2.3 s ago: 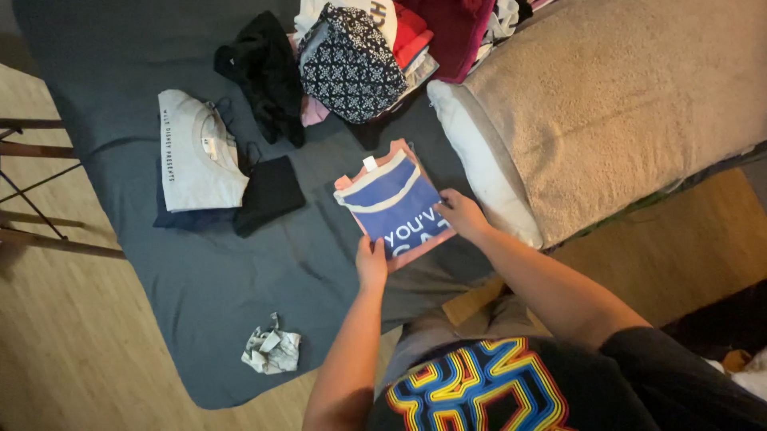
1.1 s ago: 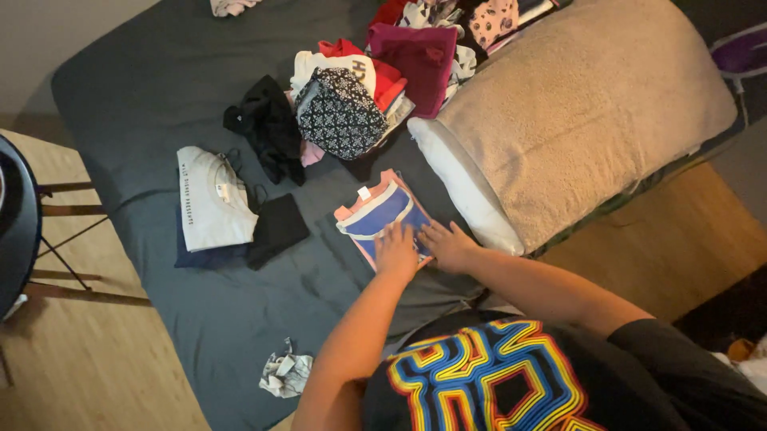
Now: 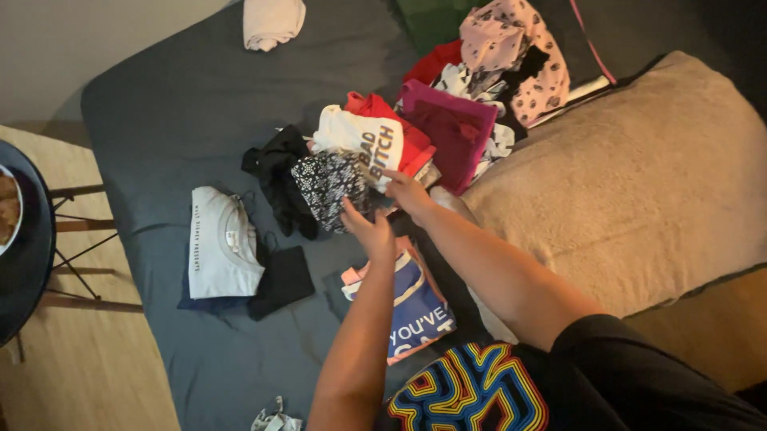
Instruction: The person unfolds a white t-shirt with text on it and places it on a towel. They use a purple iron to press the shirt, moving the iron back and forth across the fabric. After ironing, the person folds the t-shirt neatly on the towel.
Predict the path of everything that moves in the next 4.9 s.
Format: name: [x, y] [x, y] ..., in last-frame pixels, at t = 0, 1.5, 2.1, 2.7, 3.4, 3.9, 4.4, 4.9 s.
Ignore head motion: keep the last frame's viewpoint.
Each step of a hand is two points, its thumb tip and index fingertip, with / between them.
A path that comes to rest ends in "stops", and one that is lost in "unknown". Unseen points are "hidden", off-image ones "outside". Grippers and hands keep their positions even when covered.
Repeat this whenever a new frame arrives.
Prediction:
black and white patterned garment: [328, 188] [324, 277] stops
white t-shirt with text: [363, 141] outside outside outside outside outside outside [763, 252]
left hand: [378, 212]/[346, 199] [708, 237]/[671, 212] outside outside outside outside outside outside
right hand: [389, 184]/[384, 172] outside outside outside outside outside outside outside

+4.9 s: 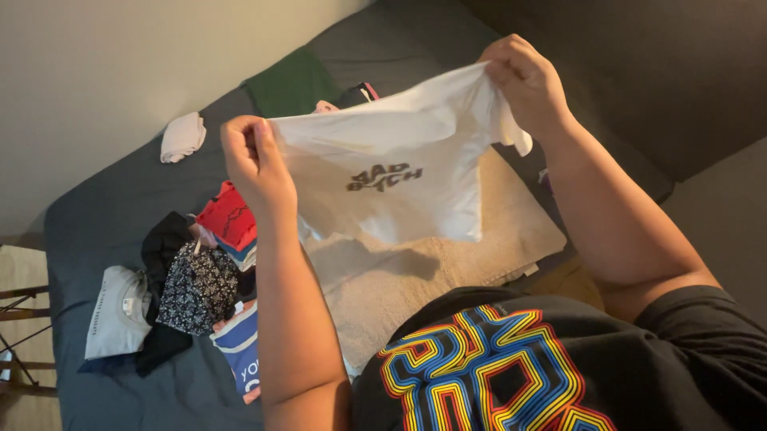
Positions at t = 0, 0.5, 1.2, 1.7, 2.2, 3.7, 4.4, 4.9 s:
white t-shirt with text: [386, 174] [375, 180] [393, 177] [416, 202] [433, 232] [538, 244] [450, 195] [461, 210]
left hand: [263, 128]/[265, 124] [246, 135]/[249, 134] [274, 140]/[280, 141] [303, 132]/[303, 128] [382, 272]/[365, 271] [427, 233]/[417, 228] [427, 303]/[408, 291] [483, 286]/[477, 282]
right hand: [493, 72]/[485, 68] [482, 141]/[485, 119] [528, 66]/[537, 51] [488, 71]/[485, 57] [497, 241]/[510, 240] [584, 190]/[582, 188] [546, 249]/[554, 239] [482, 265]/[482, 256]

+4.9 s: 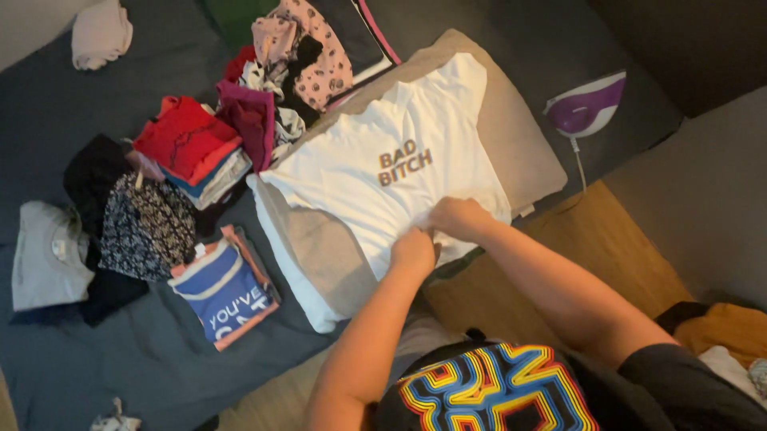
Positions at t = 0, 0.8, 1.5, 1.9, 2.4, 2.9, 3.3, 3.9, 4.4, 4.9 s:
white t-shirt with text: [405, 170] [446, 147] [449, 158] [435, 180] [403, 208] [375, 185] [400, 167] [400, 167] [400, 167] [428, 170]
purple and white iron: [586, 105] [586, 105] [586, 105] [586, 105] [586, 105] [586, 105] [586, 105] [584, 103] [443, 192] [400, 208]
left hand: [429, 245]/[424, 241] [484, 197]/[478, 175] [509, 164]/[511, 131] [508, 186]/[503, 164] [415, 176]/[407, 163] [413, 206]/[418, 183] [437, 218]/[433, 195] [434, 212]/[423, 190] [394, 208]/[388, 185] [329, 194]/[301, 175]
right hand: [429, 224]/[430, 214] [514, 94]/[502, 103] [510, 93]/[504, 97] [499, 136]/[505, 113] [441, 181]/[432, 174] [439, 175]/[438, 153] [542, 158]/[554, 143] [557, 135]/[560, 111] [433, 198]/[447, 161] [409, 223]/[398, 188]

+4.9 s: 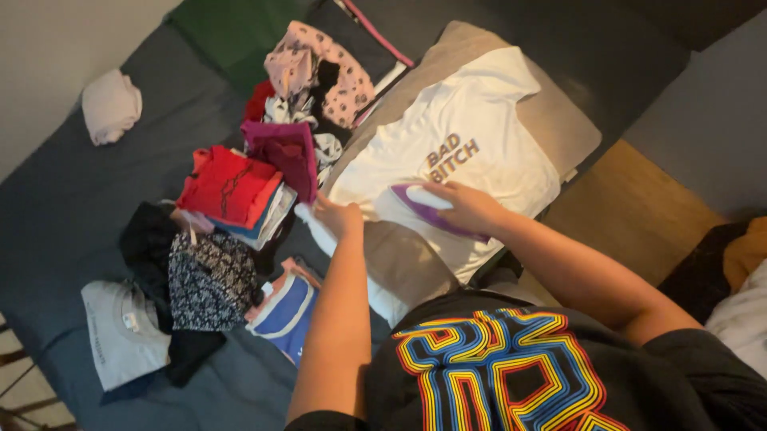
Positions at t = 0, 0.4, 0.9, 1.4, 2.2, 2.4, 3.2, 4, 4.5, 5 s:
white t-shirt with text: [447, 162] [454, 150] [466, 147] [464, 157] [434, 180] [425, 185] [457, 230] [462, 224] [459, 207] [453, 191]
purple and white iron: [439, 210] [419, 187] [417, 172] [411, 180] [396, 208] [395, 211] [418, 297] [422, 284] [385, 258] [384, 252]
left hand: [351, 204]/[320, 193] [377, 196]/[359, 178] [359, 191]/[364, 194] [362, 206]/[353, 207] [377, 226]/[372, 225] [374, 235]/[368, 231] [370, 264]/[358, 267] [346, 241]/[342, 245] [390, 257]/[383, 258] [384, 239]/[384, 244]
right hand: [441, 217]/[422, 186] [423, 187]/[409, 161] [418, 174]/[412, 150] [409, 176]/[404, 155] [417, 199]/[405, 164] [424, 198]/[408, 170] [432, 270]/[403, 248] [452, 265]/[415, 246] [392, 240]/[379, 216] [392, 238]/[380, 217]

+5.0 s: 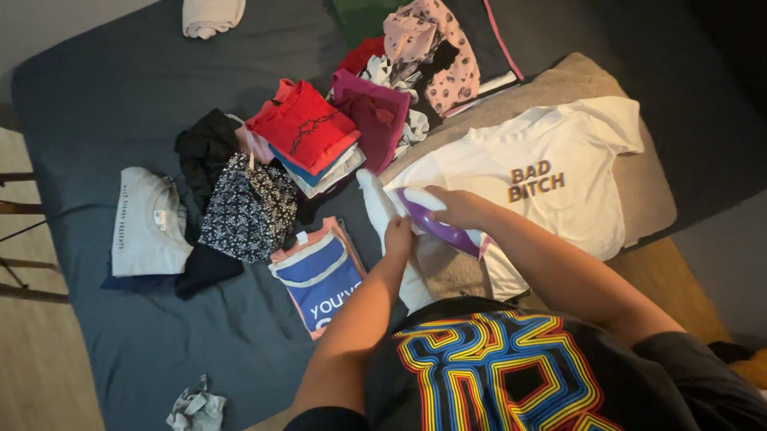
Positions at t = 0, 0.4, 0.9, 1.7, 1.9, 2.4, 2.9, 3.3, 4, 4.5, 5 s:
white t-shirt with text: [535, 187] [543, 189] [548, 184] [547, 185] [550, 180] stops
purple and white iron: [441, 219] [456, 221] [441, 209] [437, 212] [477, 209] [570, 212] [536, 245] [511, 250] [493, 251] [532, 259] [545, 248]
left hand: [413, 216]/[409, 222] [402, 185]/[395, 184] [426, 222]/[422, 221] [419, 227]/[415, 224] [416, 218]/[411, 216] [495, 231]/[489, 231] [476, 247]/[470, 248] [473, 253]/[465, 255] [461, 257]/[458, 257] [481, 244]/[476, 225] [488, 250]/[473, 210]
right hand: [435, 214]/[428, 191] [457, 221]/[450, 194] [437, 204]/[430, 183] [428, 210]/[424, 185] [472, 209]/[469, 178] [575, 217]/[572, 187] [538, 245]/[530, 217] [510, 250]/[508, 223] [487, 250]/[485, 224] [536, 263]/[536, 232] [543, 252]/[542, 221]

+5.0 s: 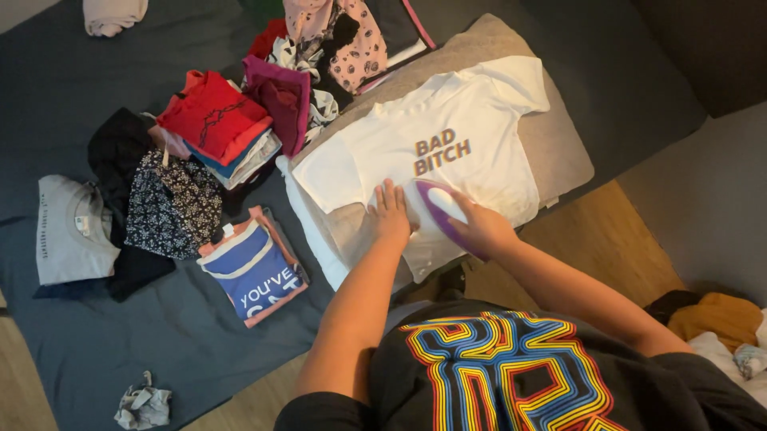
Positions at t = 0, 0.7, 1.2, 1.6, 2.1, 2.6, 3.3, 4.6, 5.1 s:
white t-shirt with text: [442, 158] [442, 158] [442, 158] [442, 158] [430, 160] [432, 160] [420, 155] stops
purple and white iron: [452, 217] [500, 209] [528, 193] [545, 183] [536, 185] [520, 180] [511, 189] [484, 192] [490, 190]
left hand: [415, 225]/[398, 187] [451, 211]/[454, 185] [463, 191]/[473, 164] [460, 188]/[460, 172] [442, 161]/[440, 161] [446, 161]/[444, 168] [439, 160]/[438, 165] [433, 197]/[440, 172] [434, 198]/[439, 168]
right hand: [448, 221]/[449, 192] [502, 217]/[508, 185] [527, 199]/[527, 171] [540, 195]/[538, 166] [539, 194]/[541, 165] [525, 184]/[530, 166] [513, 197]/[520, 171] [485, 199]/[496, 174] [489, 192]/[500, 172]

